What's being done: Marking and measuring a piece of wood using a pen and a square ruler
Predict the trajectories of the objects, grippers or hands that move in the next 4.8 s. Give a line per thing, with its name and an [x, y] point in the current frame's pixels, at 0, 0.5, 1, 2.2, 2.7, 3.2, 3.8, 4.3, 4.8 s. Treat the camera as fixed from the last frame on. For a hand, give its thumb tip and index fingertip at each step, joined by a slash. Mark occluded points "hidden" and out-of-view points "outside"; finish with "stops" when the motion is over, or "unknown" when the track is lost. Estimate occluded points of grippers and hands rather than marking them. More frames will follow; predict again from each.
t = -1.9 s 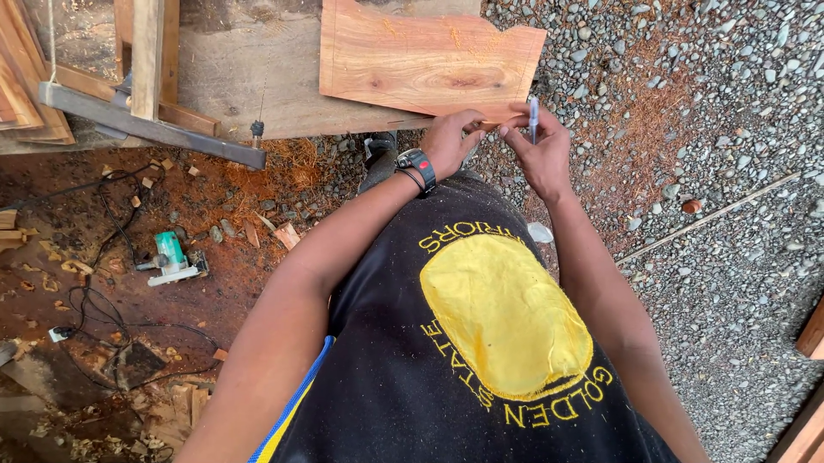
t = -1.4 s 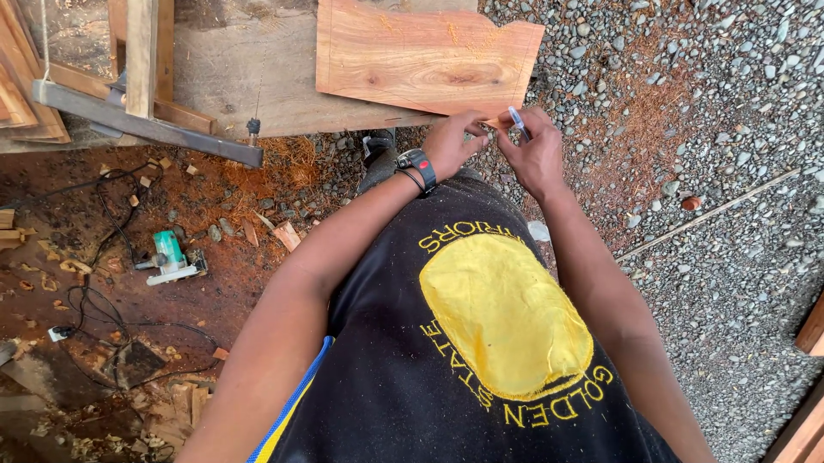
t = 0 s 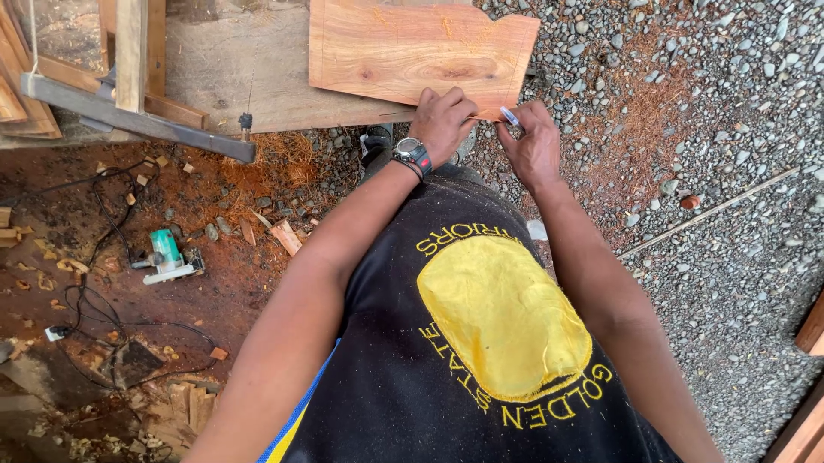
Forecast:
wooden board with curved edge: [420, 54] [419, 53] [429, 74] [434, 77] [432, 76] [429, 80] [417, 67] stops
white pen: [510, 117] [522, 108] [543, 3] [540, 8] [541, 5] [543, 5] [514, 134] stops
small thin wood strip: [484, 117] [490, 105] [502, 13] [505, 28] [505, 30] [498, 31] [488, 125] [488, 131] [491, 133]
left hand: [476, 121]/[477, 115] [483, 107]/[482, 101] [488, 2]/[493, 9] [499, 17]/[492, 27] [501, 7]/[494, 30] [500, 31]/[500, 20] [479, 134]/[481, 123] [478, 135]/[478, 128] [479, 137]/[477, 133]
right hand: [500, 124]/[501, 121] [505, 108]/[504, 109] [520, 21]/[517, 10] [515, 23]/[515, 30] [517, 18]/[521, 33] [506, 32]/[512, 29] [496, 134]/[498, 130] [501, 141]/[502, 137] [502, 142]/[502, 139]

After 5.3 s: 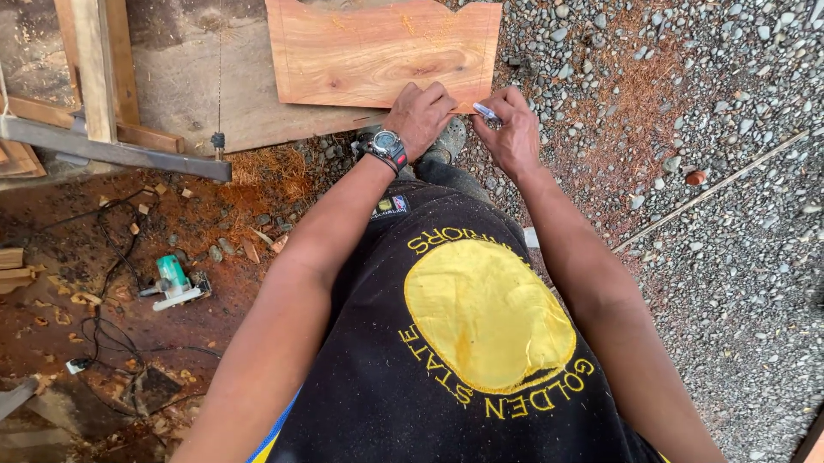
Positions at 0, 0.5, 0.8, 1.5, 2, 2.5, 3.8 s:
white pen: [485, 112] [486, 113] [531, 100] [524, 105] [524, 101] [489, 108] [510, 107]
right hand: [474, 115]/[477, 112] [474, 113]/[481, 106] [523, 104]/[508, 106] [514, 94]/[503, 99] [512, 93]/[501, 96] [471, 114]/[476, 106] [490, 102]/[480, 102]

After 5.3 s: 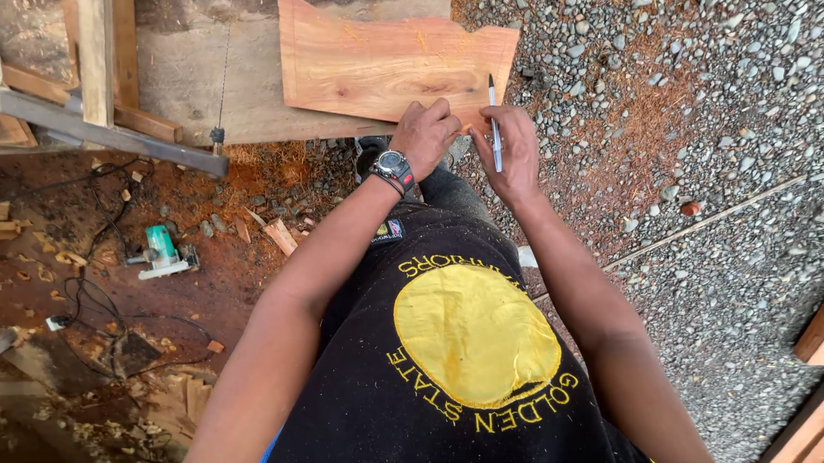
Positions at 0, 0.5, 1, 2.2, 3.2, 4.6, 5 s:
wooden board with curved edge: [395, 68] [393, 70] [394, 69] [402, 69] [398, 73] [413, 84] [409, 80]
white pen: [494, 123] [492, 123] [494, 118] [500, 103] [533, 141] [543, 83] [547, 118]
small thin wood strip: [467, 129] [459, 129] [464, 128] [468, 128] [464, 129] [414, 140] [396, 141]
left hand: [459, 134]/[454, 133] [469, 139]/[461, 134] [472, 133]/[469, 127] [477, 134]/[470, 125] [473, 136]/[468, 129] [409, 138]/[408, 123] [387, 135]/[391, 124]
right hand: [473, 125]/[480, 111] [467, 125]/[479, 109] [479, 118]/[484, 101] [486, 112]/[485, 113] [516, 140]/[511, 137] [519, 93]/[516, 109] [523, 136]/[520, 131]

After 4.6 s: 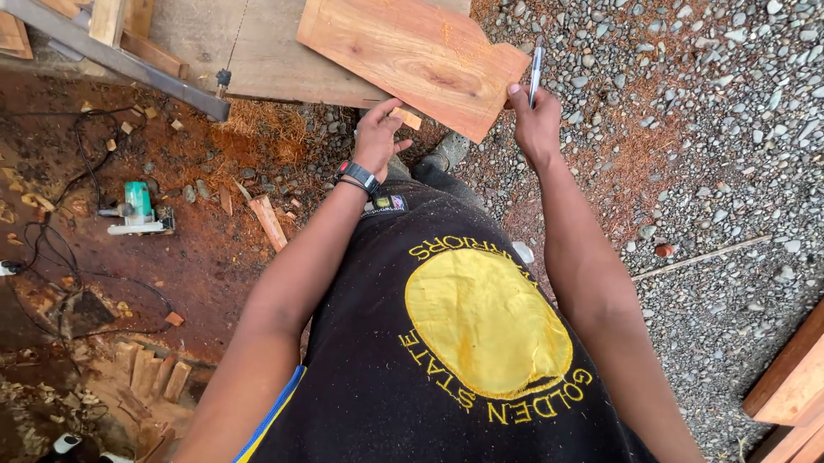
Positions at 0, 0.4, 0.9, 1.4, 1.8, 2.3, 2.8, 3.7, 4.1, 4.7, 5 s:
wooden board with curved edge: [412, 58] [409, 53] [408, 49] [405, 51] [405, 45] [401, 44] [403, 48] [402, 44] stops
white pen: [534, 77] [534, 113] [509, 123] [505, 127] [511, 115] [512, 127] [510, 120] [512, 126] [478, 116] [474, 114] [470, 113]
small thin wood strip: [406, 118] [387, 111] [361, 88] [373, 71] [379, 75] [416, 80] [420, 91] [435, 110] [442, 115] stops
left hand: [401, 114]/[403, 101] [379, 104]/[385, 94] [366, 88]/[366, 70] [371, 77]/[367, 68] [371, 81]/[374, 76] [406, 79]/[408, 77] [411, 89]/[410, 88] [426, 107]/[428, 106] stops
right hand: [511, 84]/[506, 100] [509, 127]/[507, 123] [476, 139]/[481, 130] [460, 133]/[480, 129] [483, 120]/[486, 115] [489, 129]/[489, 127] [484, 123]/[485, 121] [487, 129]/[485, 128] [458, 127]/[464, 116] [455, 126]/[460, 115] [452, 126]/[457, 115]

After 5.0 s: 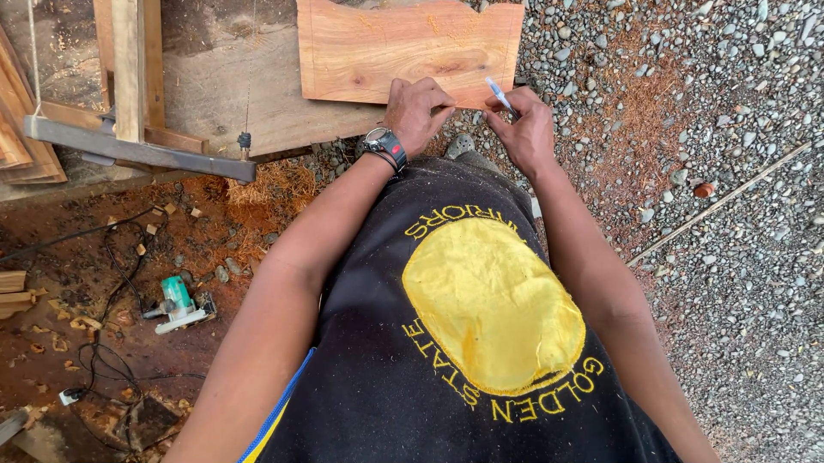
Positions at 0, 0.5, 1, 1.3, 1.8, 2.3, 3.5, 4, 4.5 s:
wooden board with curved edge: [408, 53] [410, 52] [409, 54] [407, 52] [409, 53] [415, 62] [417, 79] [427, 72] [403, 77]
white pen: [500, 95] [497, 95] [493, 96] [493, 96] [496, 94] [539, 33] [532, 57] [539, 75] [464, 53]
small thin wood strip: [469, 108] [469, 107] [468, 108] [467, 107] [467, 106] [436, 103] [258, 132] outside [13, 110]
left hand: [455, 108]/[456, 105] [458, 109]/[458, 107] [458, 110]/[457, 105] [457, 111]/[456, 106] [458, 109]/[456, 103] [428, 108]/[429, 105] [251, 143]/[246, 140] outside outside
right hand: [484, 114]/[487, 102] [483, 113]/[484, 103] [481, 112]/[484, 107] [480, 112]/[483, 108] [484, 111]/[484, 106] [503, 62]/[511, 52] [501, 85]/[509, 81] [499, 89]/[521, 90] [444, 73]/[452, 70]

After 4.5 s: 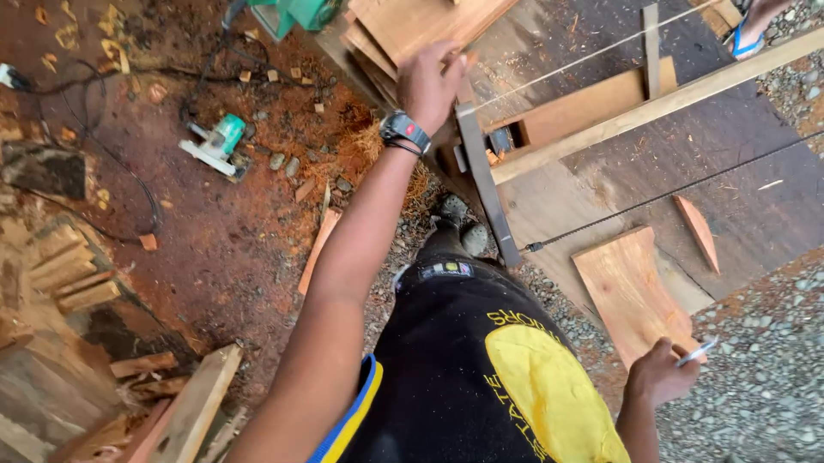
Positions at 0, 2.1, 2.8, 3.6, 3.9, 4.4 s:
wooden board with curved edge: [637, 302] [653, 298] [684, 323] [692, 326] stops
white pen: [697, 352] [722, 382] [756, 386] [760, 388] [764, 392] [766, 395]
metal square ruler: hidden outside [732, 299] [732, 307] [724, 304] [720, 305]
left hand: [463, 52]/[459, 40] outside [743, 321]/[738, 305] [740, 327]/[733, 312] [736, 326]/[727, 311] [732, 325]/[725, 312]
right hand: [669, 340]/[674, 344] [695, 353]/[697, 364] [728, 369]/[758, 367] [734, 369]/[771, 368] [737, 372]/[775, 372] [740, 373]/[778, 374]

